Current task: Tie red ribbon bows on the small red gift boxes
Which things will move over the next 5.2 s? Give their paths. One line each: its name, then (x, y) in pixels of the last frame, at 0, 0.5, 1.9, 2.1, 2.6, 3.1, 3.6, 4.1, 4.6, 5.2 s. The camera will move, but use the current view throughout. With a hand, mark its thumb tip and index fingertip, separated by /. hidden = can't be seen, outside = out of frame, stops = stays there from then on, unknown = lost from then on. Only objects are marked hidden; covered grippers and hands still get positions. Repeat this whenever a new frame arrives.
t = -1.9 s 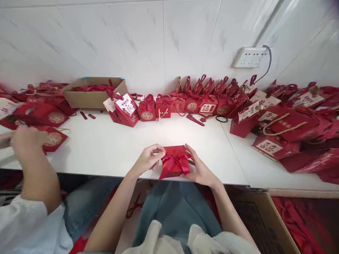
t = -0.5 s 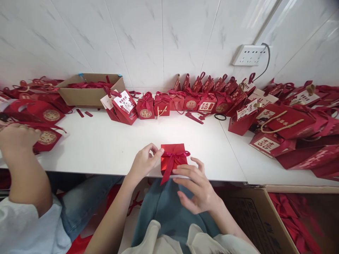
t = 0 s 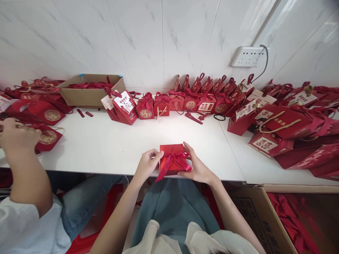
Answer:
red gift box with satin bow: (174, 159) (180, 157) (211, 167) (210, 168) (210, 165) (210, 165) (210, 167) (210, 167) (213, 166) (250, 160)
left hand: (165, 151)/(158, 161) (170, 158)/(168, 163) (205, 179)/(205, 183) (206, 182)/(204, 184) (204, 179)/(204, 181) (204, 179)/(203, 182) (205, 190)/(204, 201) (203, 189)/(201, 203) (192, 159)/(189, 165) (192, 148)/(191, 155)
right hand: (179, 173)/(183, 143) (181, 173)/(198, 143) (209, 180)/(244, 162) (208, 179)/(244, 161) (209, 178)/(244, 161) (208, 178)/(241, 162) (211, 181)/(250, 166) (210, 181)/(250, 166) (212, 181)/(244, 159) (260, 181)/(284, 159)

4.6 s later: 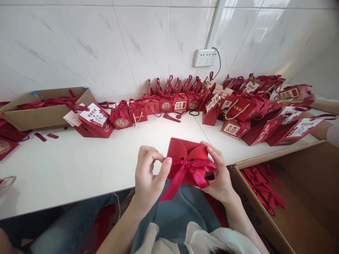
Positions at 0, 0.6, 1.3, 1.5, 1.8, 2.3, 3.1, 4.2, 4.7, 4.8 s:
red gift box with satin bow: (187, 162) (218, 147) (265, 155) (338, 203) (318, 218) (271, 220) hidden hidden hidden hidden
red gift box with gold emblem and red cords: (121, 117) (121, 117) (121, 117) (121, 117) (121, 117) (121, 117) (121, 117) hidden (163, 158) (162, 159)
left hand: (167, 160)/(164, 167) (171, 148)/(171, 155) (185, 158)/(185, 160) (192, 160)/(191, 158) (196, 159)/(194, 157) (199, 161)/(197, 159) (165, 148)/(163, 139) unknown
right hand: (192, 175)/(209, 149) (227, 164)/(241, 140) (268, 174)/(295, 161) (310, 209)/outside (310, 225)/outside (279, 238)/(279, 224) (226, 155)/(223, 157) (164, 141)/(162, 142) (171, 141)/(179, 153) (172, 141)/(180, 154)

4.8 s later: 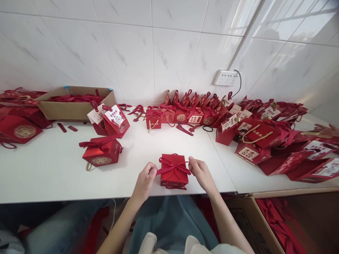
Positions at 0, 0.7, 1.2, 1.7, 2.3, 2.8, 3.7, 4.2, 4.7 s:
red gift box with gold emblem and red cords: (174, 171) (173, 171) (176, 169) (176, 162) (171, 170) (174, 172) (173, 172) (176, 166) (176, 167)
left hand: (157, 167)/(156, 172) (157, 168)/(153, 178) (123, 152)/(121, 157) (120, 145)/(117, 155) (133, 140)/(130, 144) (190, 109)/(191, 117) (190, 115)/(189, 107) (139, 134)/(140, 132) (170, 160)/(163, 166)
right hand: (189, 155)/(194, 170) (191, 160)/(193, 165) (233, 146)/(234, 149) (239, 132)/(240, 135) (231, 198)/(240, 207) (200, 112)/(204, 124) (192, 103)/(194, 112) (233, 146)/(240, 154) (184, 160)/(188, 167)

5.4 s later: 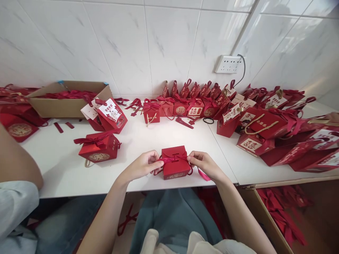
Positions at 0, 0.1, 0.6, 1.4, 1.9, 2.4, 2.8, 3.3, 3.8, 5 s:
left hand: (164, 160)/(157, 165) (165, 158)/(157, 167) (163, 161)/(153, 168) (164, 161)/(156, 170) (164, 162)/(155, 170) (164, 162)/(156, 170) (165, 162)/(155, 169) (165, 162)/(156, 170) (167, 163)/(157, 171) (167, 162)/(167, 168)
right hand: (186, 157)/(190, 163) (186, 157)/(189, 162) (189, 163)/(193, 166) (186, 161)/(185, 153) (192, 157)/(199, 169) (188, 162)/(189, 164) (188, 160)/(189, 163) (198, 158)/(205, 169) (194, 164)/(194, 171) (178, 158)/(175, 155)

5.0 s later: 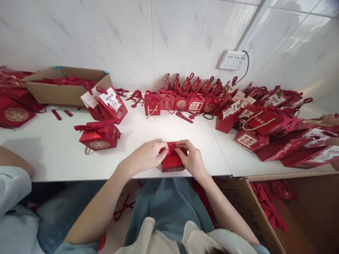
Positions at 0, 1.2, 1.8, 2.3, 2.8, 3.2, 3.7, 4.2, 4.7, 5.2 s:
left hand: (166, 153)/(166, 159) (173, 154)/(174, 154) (175, 154)/(175, 156) (173, 148)/(174, 157) (173, 148)/(173, 159) (167, 148)/(167, 157) (168, 157)/(168, 161) (169, 157)/(166, 163) (165, 152)/(163, 163) (165, 154)/(162, 164)
right hand: (177, 150)/(175, 147) (177, 150)/(180, 151) (178, 150)/(179, 151) (179, 156)/(177, 155) (181, 155)/(177, 157) (187, 153)/(182, 156) (185, 157)/(191, 167) (180, 158)/(186, 165) (185, 156)/(189, 161) (188, 157)/(191, 163)

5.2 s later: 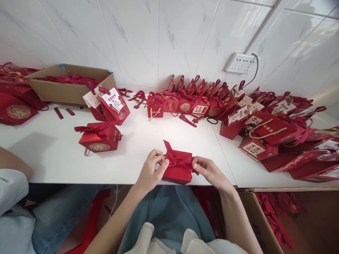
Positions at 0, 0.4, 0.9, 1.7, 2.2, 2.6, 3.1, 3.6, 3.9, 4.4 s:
left hand: (167, 159)/(163, 169) (169, 160)/(165, 169) (167, 161)/(164, 169) (172, 165)/(169, 164) (174, 154)/(175, 148) (177, 153)/(178, 146) (188, 151)/(192, 145) (187, 170)/(183, 151) (184, 174)/(188, 151) (172, 151)/(163, 162)
right hand: (191, 163)/(194, 170) (187, 166)/(192, 175) (187, 166)/(195, 174) (197, 169)/(195, 173) (188, 186)/(184, 193) (173, 191)/(176, 203) (184, 191)/(186, 202) (187, 185)/(188, 195) (203, 175)/(203, 184) (192, 151)/(197, 164)

